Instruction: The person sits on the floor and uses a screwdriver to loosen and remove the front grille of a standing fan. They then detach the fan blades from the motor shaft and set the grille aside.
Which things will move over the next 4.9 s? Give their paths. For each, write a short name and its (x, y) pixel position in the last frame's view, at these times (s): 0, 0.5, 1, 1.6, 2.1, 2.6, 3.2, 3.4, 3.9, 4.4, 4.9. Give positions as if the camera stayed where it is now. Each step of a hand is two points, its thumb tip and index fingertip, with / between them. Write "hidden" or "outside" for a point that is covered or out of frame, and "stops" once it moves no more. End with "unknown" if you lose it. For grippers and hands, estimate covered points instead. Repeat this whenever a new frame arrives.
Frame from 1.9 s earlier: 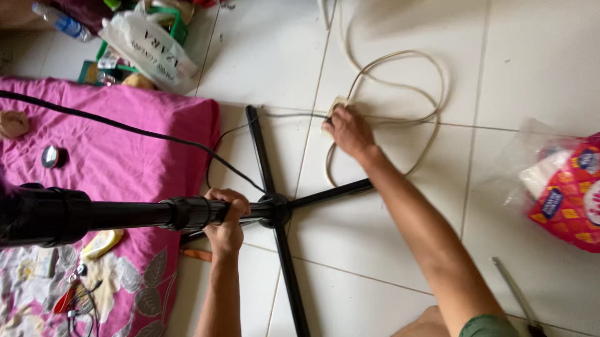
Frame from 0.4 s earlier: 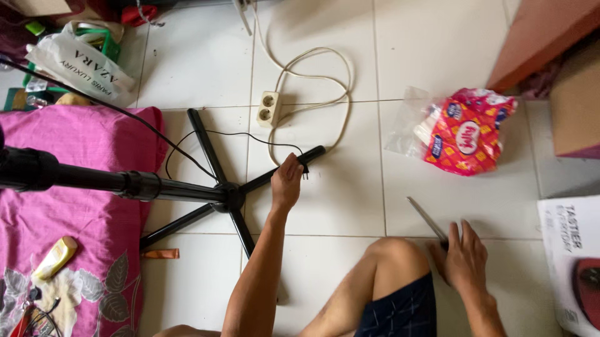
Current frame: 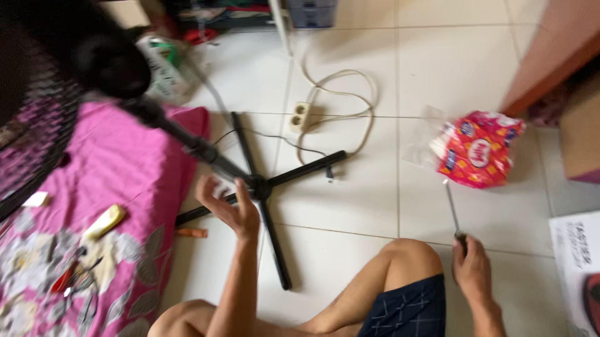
black standing fan: (117, 84) (79, 102) (88, 118) (73, 93) (98, 139) (101, 117) outside outside (312, 37) (375, 94) (423, 149)
black-handled screwdriver: (457, 225) (382, 162) (325, 115) (236, 61) (273, 160) (305, 111) outside hidden hidden outside outside
black power plug with cord: (329, 173) (295, 152) (323, 142) (348, 121) (348, 121) (348, 121) (348, 121) (348, 121) hidden hidden hidden
left hand: (242, 177)/(208, 171) (161, 110)/(175, 134) (163, 113)/(178, 130) (143, 99)/(151, 99) (159, 122)/(167, 130) (166, 123)/(175, 125) (160, 102)/(164, 135) (174, 100)/(162, 119) (178, 95)/(167, 66) (216, 138)/(220, 119) (282, 191)/(276, 175)
right hand: (454, 238)/(463, 232) (300, 157)/(305, 150) (323, 123)/(328, 124) (229, 103)/(229, 96) (274, 176)/(274, 168) (294, 102)/(296, 105) (311, 50)/(287, 26) unknown

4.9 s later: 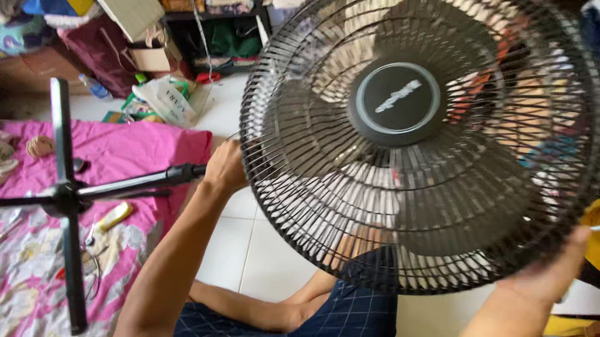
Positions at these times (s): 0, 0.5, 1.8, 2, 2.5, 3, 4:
black standing fan: (366, 150) (295, 181) (272, 216) (268, 213) (228, 210) (240, 208) (263, 208)
black-handled screwdriver: (593, 228) (467, 207) (360, 201) (356, 199) (251, 228) (240, 245) (334, 219)
left hand: (262, 164)/(260, 155) (226, 199)/(208, 194) (216, 246)/(209, 244) (218, 246)/(207, 241) (211, 239)/(202, 219) (218, 240)/(216, 224) (223, 243)/(231, 232)
right hand: (586, 229)/(570, 191) (434, 227)/(422, 208) (353, 217)/(354, 207) (347, 217)/(353, 206) (247, 242)/(257, 233) (238, 256)/(250, 243) (325, 233)/(333, 233)

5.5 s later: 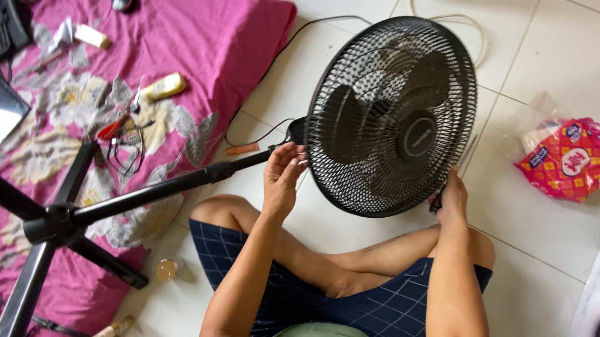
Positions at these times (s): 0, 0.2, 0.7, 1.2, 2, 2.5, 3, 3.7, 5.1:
black standing fan: (361, 126) (360, 125) (358, 120) (376, 119) (364, 113) (347, 122) (334, 129) (379, 121) (374, 100)
black-handled screwdriver: (453, 176) (436, 200) (431, 197) (433, 196) (453, 184) (469, 178) (473, 177) (532, 206) outside
left hand: (296, 161)/(294, 147) (296, 167)/(294, 154) (306, 183)/(304, 174) (294, 182)/(282, 171) (213, 83)/(223, 88) (211, 58)/(216, 67) (198, 61)/(204, 71) (267, 72)/(282, 77) (285, 198)/(274, 170)
right hand: (455, 167)/(440, 172) (454, 165)/(434, 174) (450, 160)/(431, 173) (454, 159)/(429, 171) (462, 160)/(454, 164) (436, 188)/(452, 175) (430, 201)/(457, 181) (496, 227)/(518, 191) (579, 99)/outside

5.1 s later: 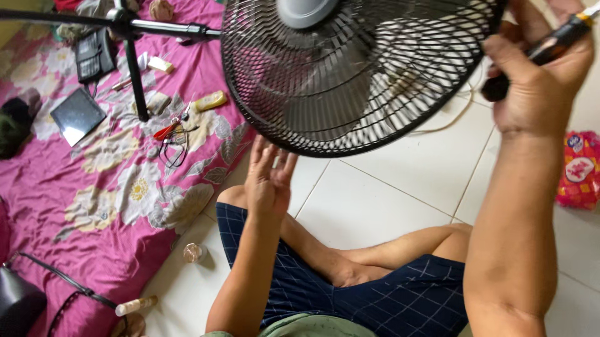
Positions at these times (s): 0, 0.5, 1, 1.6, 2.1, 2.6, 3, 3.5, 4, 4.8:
black standing fan: (328, 61) (307, 65) (314, 58) (328, 114) (335, 118) (335, 106) (335, 108) (322, 120) (321, 140) (329, 126)
black-handled screwdriver: (553, 45) (491, 62) (481, 88) (469, 169) (437, 177) (458, 90) (428, 82) (418, 73) (451, 86) (463, 52)
left hand: (269, 151)/(263, 132) (275, 162)/(265, 141) (287, 171)/(290, 155) (281, 97)/(268, 82) (356, 39)/(355, 42) (353, 44)/(362, 48) (361, 52)/(364, 55) (306, 38)/(318, 40) (256, 122)/(262, 122) (250, 130)/(254, 124)
right hand: (483, 45)/outside (477, 24)/(483, 1) (465, 53)/(490, 30) (424, 182)/(445, 165) (402, 195)/(429, 175) (430, 100)/(433, 98) (414, 81)/(415, 90) (411, 76)/(413, 81) (431, 98)/(427, 101) (449, 60)/(447, 66)

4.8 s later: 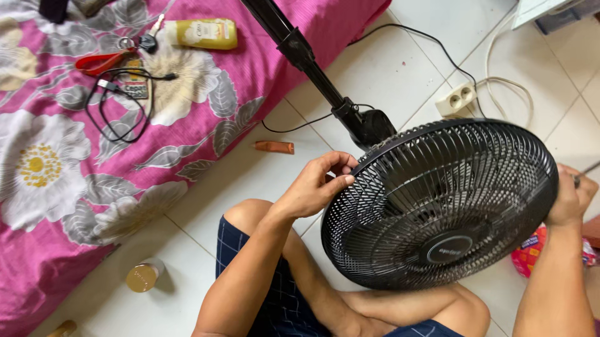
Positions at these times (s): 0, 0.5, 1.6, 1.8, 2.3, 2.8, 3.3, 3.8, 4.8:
black standing fan: (422, 187) (421, 179) (427, 177) (426, 178) (449, 205) (431, 183) (426, 185) (436, 178) (451, 178)
black-handled screwdriver: (581, 176) (582, 131) (569, 133) (541, 122) (582, 205) (509, 257) (507, 262) (497, 263) (515, 261)
left hand: (353, 178)/(357, 167) (361, 176)/(368, 167) (356, 205)/(349, 189) (357, 202)/(350, 188) (355, 205)/(356, 194) (331, 218)/(330, 212) (332, 226)/(340, 224) (351, 240)/(358, 238) (370, 245)/(364, 241)
right hand: (560, 173)/(548, 173) (561, 143)/(555, 141) (558, 136)/(550, 131) (542, 136)/(537, 129) (572, 212)/(575, 213) (514, 257)/(484, 253) (525, 260)/(483, 250) (523, 260)/(479, 256) (492, 268)/(487, 261)

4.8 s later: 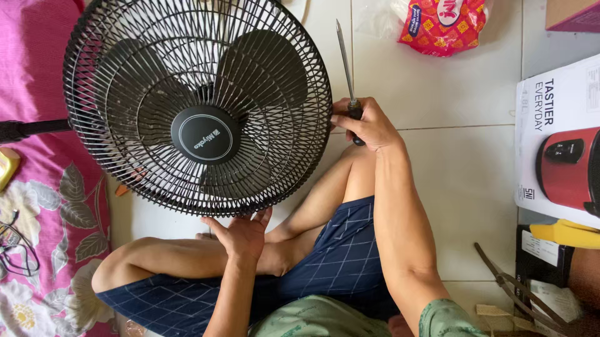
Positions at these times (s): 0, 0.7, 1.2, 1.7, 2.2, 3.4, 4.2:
black standing fan: (192, 108) (201, 101) (204, 103) (207, 97) (200, 96) (187, 121) (197, 131)
black-handled screwdriver: (351, 86) (346, 82) (337, 90) (337, 84) (327, 87) (349, 121) (314, 70)
left hand: (202, 219)/(246, 197) (337, 135)/(333, 106) (331, 128)/(331, 106) (326, 138)/(327, 115) (320, 142)/(326, 117) (338, 99)/(333, 59) (243, 80)/(198, 35)
right hand: (332, 120)/(329, 115) (339, 115)/(332, 108) (331, 115)/(331, 108) (335, 115)/(334, 110) (331, 117)/(326, 106) (328, 133)/(322, 118) (297, 95)/(288, 87)

